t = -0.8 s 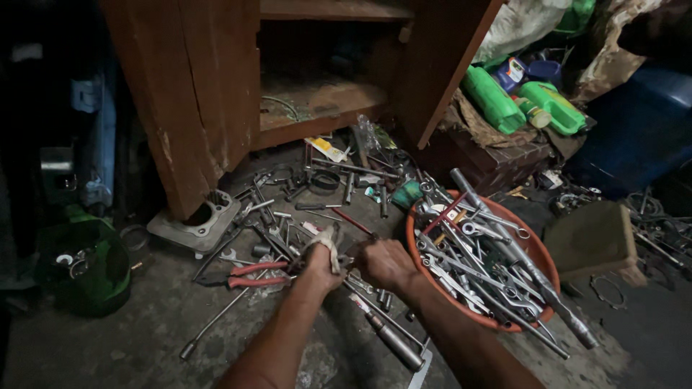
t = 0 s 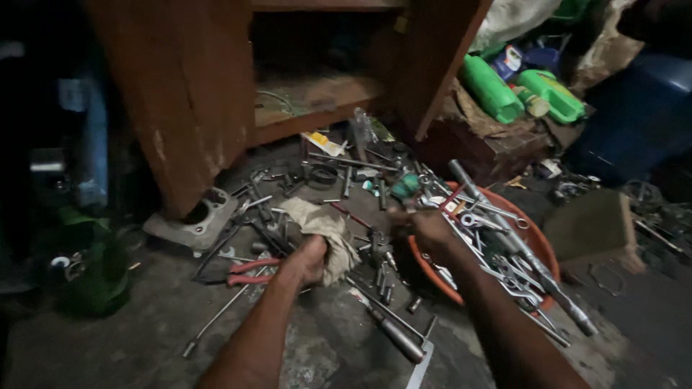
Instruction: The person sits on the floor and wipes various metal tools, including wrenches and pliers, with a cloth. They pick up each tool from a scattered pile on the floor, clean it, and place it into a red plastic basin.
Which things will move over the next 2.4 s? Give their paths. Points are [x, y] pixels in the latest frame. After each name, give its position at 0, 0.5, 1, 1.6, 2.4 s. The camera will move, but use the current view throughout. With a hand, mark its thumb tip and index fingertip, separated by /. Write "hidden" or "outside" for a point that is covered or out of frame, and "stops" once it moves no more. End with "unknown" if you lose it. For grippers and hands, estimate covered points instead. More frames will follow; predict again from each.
dirty beige cloth: [327, 232] [353, 252] [321, 246] [352, 250] [356, 241]
small metal tool: hidden hidden hidden [356, 217] [382, 207]
left hand: [334, 221]/[348, 234] [362, 237]/[368, 245] [311, 238]/[318, 243] [358, 231]/[363, 240] [351, 227]/[361, 233]
right hand: [391, 214]/[386, 223] [389, 223]/[392, 231] [510, 237]/[514, 233] [370, 218]/[368, 215] [385, 208]/[384, 220]

